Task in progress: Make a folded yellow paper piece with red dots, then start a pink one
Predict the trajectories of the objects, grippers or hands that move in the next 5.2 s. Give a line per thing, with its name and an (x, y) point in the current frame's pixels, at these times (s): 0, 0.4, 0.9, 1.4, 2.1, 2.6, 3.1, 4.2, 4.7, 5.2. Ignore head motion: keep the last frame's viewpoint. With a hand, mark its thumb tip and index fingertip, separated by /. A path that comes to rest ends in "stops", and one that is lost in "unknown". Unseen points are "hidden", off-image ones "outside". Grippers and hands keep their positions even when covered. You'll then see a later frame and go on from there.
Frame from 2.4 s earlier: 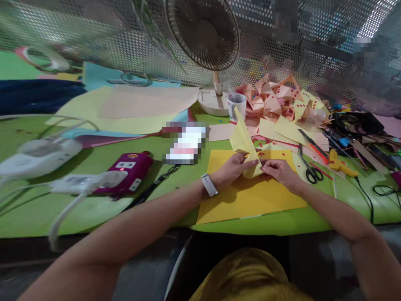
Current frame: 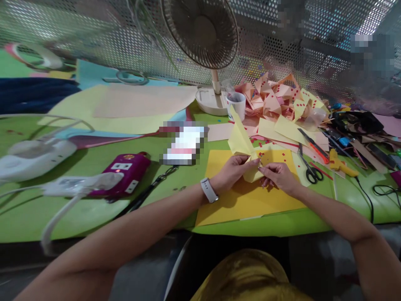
folded pale yellow paper piece: (244, 147) (246, 149) (249, 150) (250, 151) (247, 148) (248, 149) (248, 150) (244, 150) (257, 169) (275, 150)
left hand: (262, 160)/(257, 169) (260, 160)/(257, 168) (262, 163)/(255, 172) (265, 166)/(255, 173) (265, 163)/(252, 173) (266, 164)/(251, 172) (265, 163)/(251, 171) (262, 159)/(256, 167) (267, 190)/(254, 191) unknown
right hand: (257, 169)/(260, 178) (261, 170)/(260, 179) (258, 180)/(256, 192) (260, 182)/(264, 189) (260, 178)/(259, 189) (259, 174)/(259, 188) (255, 181)/(260, 188) (252, 183)/(255, 188) (258, 182)/(265, 186) (268, 158)/(272, 171)

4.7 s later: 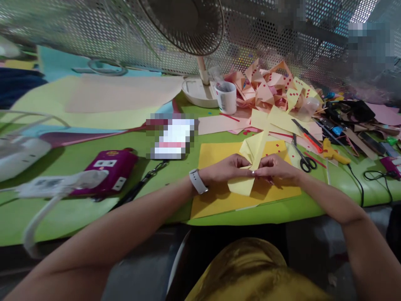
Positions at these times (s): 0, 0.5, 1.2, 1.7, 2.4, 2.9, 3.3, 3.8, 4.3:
folded pale yellow paper piece: (251, 161) (269, 141) (268, 142) (261, 143) (251, 148) (249, 157) (251, 144) (248, 140) (247, 138)
right hand: (252, 174)/(260, 177) (261, 149)/(266, 162) (262, 148)/(261, 161) (267, 145)/(263, 158) (260, 157)/(255, 145) (256, 174)/(243, 173) (254, 170)/(248, 170) (252, 169)/(249, 168) (253, 162)/(254, 166)

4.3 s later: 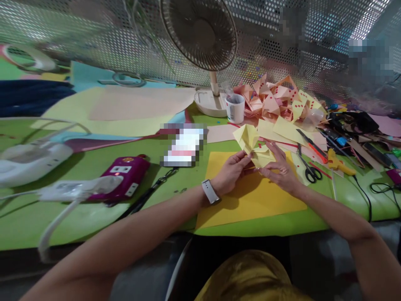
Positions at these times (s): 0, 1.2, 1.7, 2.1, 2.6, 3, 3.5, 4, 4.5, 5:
left hand: (257, 155)/(256, 156) (263, 165)/(264, 156) (263, 165)/(262, 162) (263, 165)/(263, 161) (263, 165)/(265, 156) (262, 165)/(265, 155) (263, 166)/(265, 160) (259, 157)/(259, 154) (257, 159)/(254, 161) (261, 163)/(259, 164)
right hand: (259, 171)/(259, 175) (258, 172)/(265, 179) (257, 172)/(265, 180) (257, 172)/(266, 180) (258, 174)/(267, 180) (257, 174)/(267, 180) (258, 174)/(267, 180) (260, 165)/(263, 162) (261, 164)/(260, 174) (265, 165)/(265, 176)

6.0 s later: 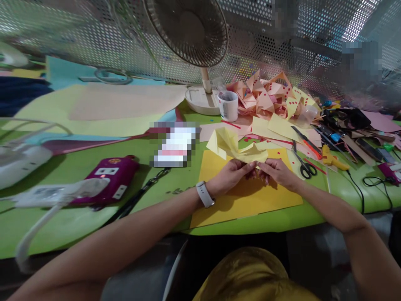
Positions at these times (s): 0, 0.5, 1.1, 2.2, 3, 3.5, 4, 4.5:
folded pale yellow paper piece: (237, 150) (238, 150) (246, 143) (259, 148) (229, 177) (227, 182) (224, 186) (228, 180)
left hand: (260, 163)/(253, 178) (260, 162)/(255, 177) (247, 147)/(245, 155) (243, 154)/(248, 152) (233, 156)/(239, 169) (236, 159)/(240, 173) (239, 161)/(242, 175) (245, 161)/(250, 168)
right hand: (256, 165)/(259, 175) (257, 165)/(261, 174) (262, 157)/(265, 168) (280, 138)/(275, 141) (280, 127)/(277, 128) (286, 137)/(282, 138) (252, 167)/(245, 163) (255, 166)/(257, 167)

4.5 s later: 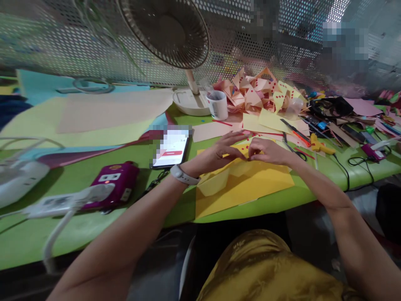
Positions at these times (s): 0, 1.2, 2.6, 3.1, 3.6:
folded pale yellow paper piece: (226, 173) (226, 143) hidden (231, 157) (233, 157)
left hand: (239, 155)/(244, 160) (211, 148)/(205, 153) unknown
right hand: (249, 159)/(251, 159) (281, 138)/(279, 138) (309, 134)/(308, 135) (317, 151)/(319, 139) unknown

